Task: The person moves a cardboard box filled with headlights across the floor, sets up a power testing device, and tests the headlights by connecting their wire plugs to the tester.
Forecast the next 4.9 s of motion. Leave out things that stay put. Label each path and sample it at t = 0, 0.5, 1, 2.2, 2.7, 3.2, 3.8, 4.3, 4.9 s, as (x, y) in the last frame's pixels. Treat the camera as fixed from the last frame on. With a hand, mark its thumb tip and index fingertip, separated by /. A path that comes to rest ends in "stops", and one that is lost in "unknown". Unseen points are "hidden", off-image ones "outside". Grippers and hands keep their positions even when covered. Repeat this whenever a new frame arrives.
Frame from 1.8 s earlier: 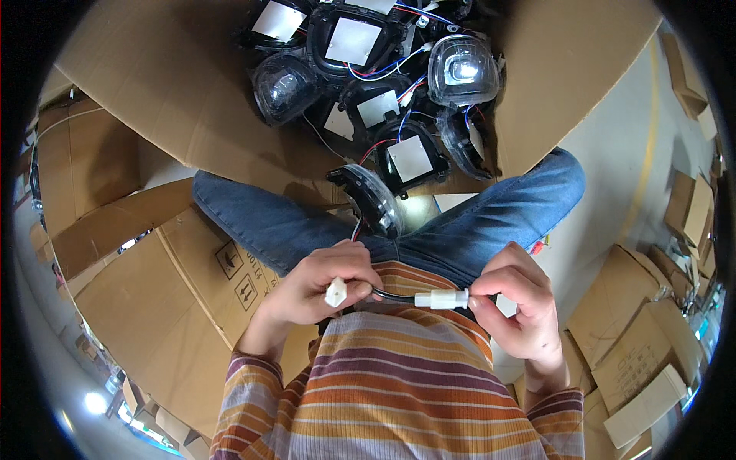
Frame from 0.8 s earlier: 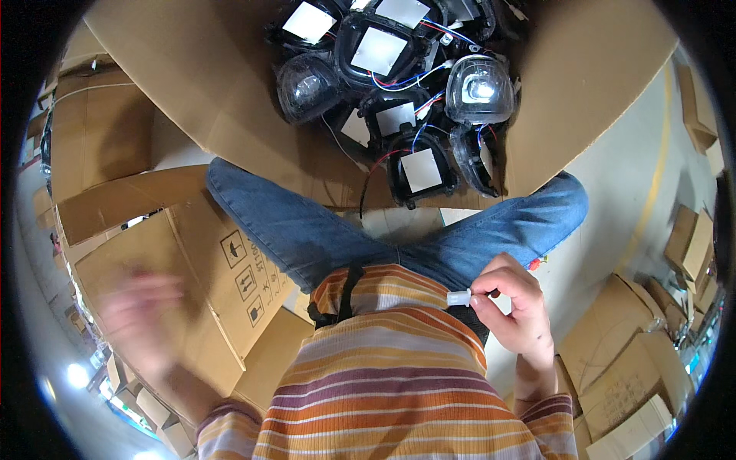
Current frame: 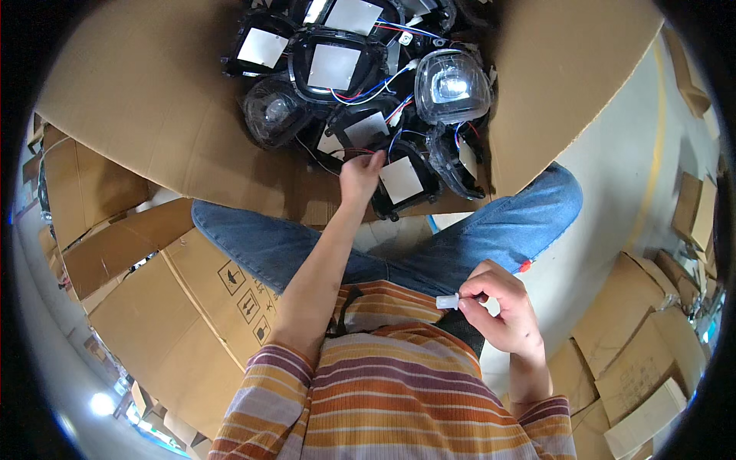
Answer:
white tester plug: (447, 302) (445, 309) (435, 320) (431, 323) (434, 318) (436, 310) (442, 308) (468, 282) (424, 336)
black headlight with wires: (403, 181) (418, 163) (381, 184) (383, 179) (389, 180) (404, 185) (395, 218) (387, 219) (369, 239)
left hand: (382, 155)/(377, 168) (401, 167)/(397, 166) (399, 240)/(404, 210) (420, 215)/(428, 209) (443, 198)/(439, 193) (419, 195)/(423, 197) (390, 280)/(433, 255) (397, 290)/(426, 249) (392, 304)/(423, 272)
right hand: (463, 302)/(466, 297) (462, 308)/(464, 305) (454, 318)/(456, 317) (450, 322)/(449, 320) (450, 317)/(452, 316) (452, 312)/(455, 309) (450, 314)/(455, 314) (479, 290)/(481, 290) (438, 339)/(442, 336)

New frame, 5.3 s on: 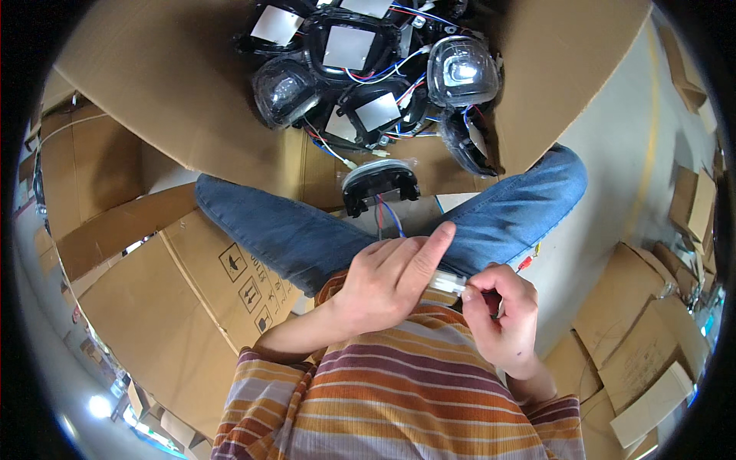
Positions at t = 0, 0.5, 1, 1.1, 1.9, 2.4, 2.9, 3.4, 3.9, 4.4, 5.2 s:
white tester plug: (455, 285) (479, 297) (460, 297) (479, 288) (466, 254) (463, 258) (465, 258) (439, 250) (466, 258) (480, 254) (489, 326)
black headlight with wires: (379, 184) (141, 333) (90, 308) (108, 285) (147, 344) hidden hidden hidden hidden hidden hidden
black headlight with wires: (347, 47) (347, 47) (347, 47) (347, 47) (347, 47) (347, 47) (347, 47) (347, 47) (347, 47) (354, 36) (343, 193)
printed cardboard box with flaps: (167, 310) (167, 310) (167, 310) (167, 310) (167, 310) (165, 339) (170, 335) (162, 320) stops
left hand: (422, 266)/(444, 224) (81, 408)/(73, 400) (79, 335)/(79, 333) (88, 335)/(89, 337) (98, 394)/(97, 390) (157, 389)/(173, 363) (155, 372)/(142, 350) (95, 367)/(103, 347) (367, 85)/(368, 78) (364, 78)/(358, 75) (377, 207)/(404, 196)
right hand: (465, 291)/(474, 291) (492, 296)/(496, 295) (484, 299)/(485, 300) (497, 290)/(498, 289) (481, 259)/(483, 261) (476, 261)/(479, 264) (483, 258)/(485, 265) (454, 255)/(456, 256) (481, 264)/(481, 265) (489, 258)/(491, 261) (497, 329)/(502, 326)

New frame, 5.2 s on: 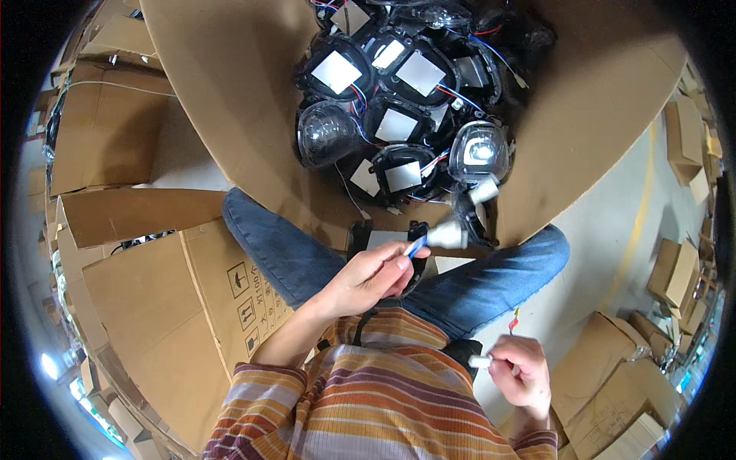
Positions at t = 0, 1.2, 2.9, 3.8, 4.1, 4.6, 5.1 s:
white tester plug: (480, 361) (442, 328) (463, 336) (482, 325) (477, 320) (454, 330) (448, 334)
black headlight with wires: (385, 244) (406, 262) hidden hidden hidden hidden hidden
black headlight with wires: (404, 176) (404, 176) (404, 176) (393, 163) (414, 219) (425, 227) (410, 240)
left hand: (406, 259)/(426, 253) (419, 312)/(417, 319) unknown
right hand: (486, 364)/(490, 361) (456, 333)/(461, 333) (474, 339)/(478, 337) (493, 325)/(497, 325) (490, 321)/(492, 320) (468, 331)/(470, 330) (462, 334)/(464, 333)

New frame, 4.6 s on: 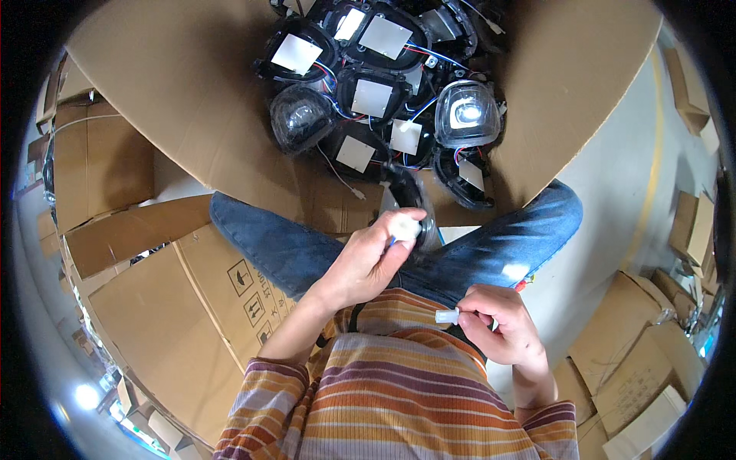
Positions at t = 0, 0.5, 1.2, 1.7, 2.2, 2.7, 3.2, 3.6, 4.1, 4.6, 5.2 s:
white tester plug: (446, 316) (437, 322) (472, 321) (475, 326) (468, 309) (479, 305) (462, 313) (463, 315) (446, 304) (430, 298) (423, 300)
black headlight with wires: (405, 201) (387, 221) (390, 229) (382, 237) (385, 223) (81, 338) hidden hidden hidden hidden hidden
black headlight with wires: (355, 153) (355, 153) (355, 153) (355, 153) (355, 153) (355, 153) (355, 153) (355, 153) (352, 152) (390, 220) (371, 213)
left hand: (408, 243)/(421, 217) (402, 293)/(422, 247) (397, 285)/(410, 271) (388, 300)/(401, 291) (391, 296)/(406, 288) unknown
right hand: (463, 316)/(464, 315) (454, 321)/(455, 321) (483, 319)/(485, 318) (484, 327)/(486, 325) (480, 312)/(479, 312) (490, 304)/(491, 305) (473, 313)/(476, 311) (476, 317)/(479, 314) (463, 307)/(464, 305) (446, 302)/(449, 300) (440, 304)/(442, 306)

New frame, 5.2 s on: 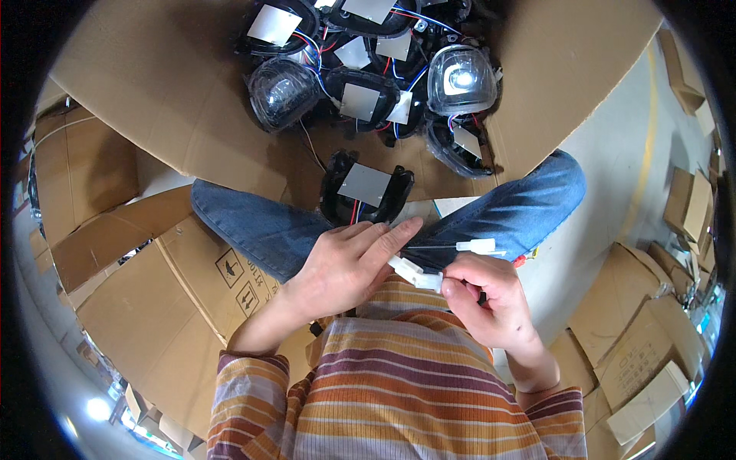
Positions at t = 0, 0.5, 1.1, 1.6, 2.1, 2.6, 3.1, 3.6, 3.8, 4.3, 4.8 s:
white tester plug: (429, 282) (454, 276) (464, 303) (475, 296) (457, 293) (463, 281) (482, 259) (460, 266) (453, 273) (444, 287) (470, 280)
black headlight with wires: (365, 186) (362, 193) (380, 214) (356, 217) hidden hidden hidden hidden hidden hidden hidden
black headlight with wires: (359, 101) (359, 101) (359, 101) (359, 101) (359, 101) (359, 101) (359, 101) (345, 122) (348, 141) (347, 166) (364, 193)
left hand: (382, 264)/(415, 220) (384, 253)/(401, 220) (374, 282)/(380, 280) (322, 310)/(326, 300) unknown
right hand: (448, 286)/(451, 287) (468, 280)/(471, 279) (478, 304)/(480, 300) (487, 297)/(490, 294) (474, 291)/(475, 290) (475, 283)/(478, 279) (493, 262)/(496, 257) (477, 266)/(475, 262) (470, 273)/(469, 271) (461, 287)/(460, 287) (470, 287)/(472, 278)

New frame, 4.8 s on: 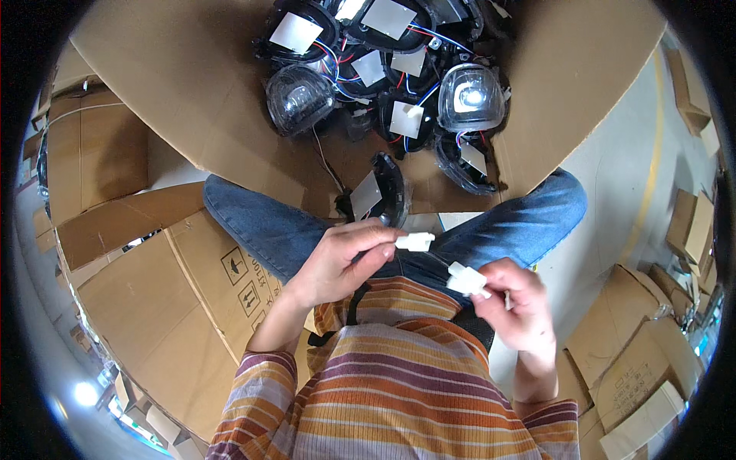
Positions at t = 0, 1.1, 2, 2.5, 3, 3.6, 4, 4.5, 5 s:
white tester plug: (469, 287) (481, 314) (454, 291) (496, 275) (451, 292) (482, 285) (482, 280) (482, 285) (467, 297)
black headlight with wires: (377, 193) (403, 208) (406, 218) (275, 246) hidden hidden hidden hidden hidden
black headlight with wires: (466, 162) (466, 162) (466, 162) (466, 162) (466, 162) (466, 162) (463, 164) (477, 194) (411, 187)
left hand: (392, 250)/(404, 237) (386, 257)/(394, 250) (375, 271)/(371, 276) (110, 349)/(102, 319) (48, 314)/(44, 299) (472, 151)/(456, 141) (457, 149)/(444, 143) (457, 187)/(454, 181) (433, 229)/(444, 190)
right hand: (469, 295)/(471, 286) (493, 310)/(498, 303) (470, 294)/(477, 288) (502, 281)/(507, 276) (470, 294)/(474, 289) (497, 291)/(502, 285) (497, 289)/(501, 279) (495, 291)/(500, 285) (482, 298)/(487, 294)

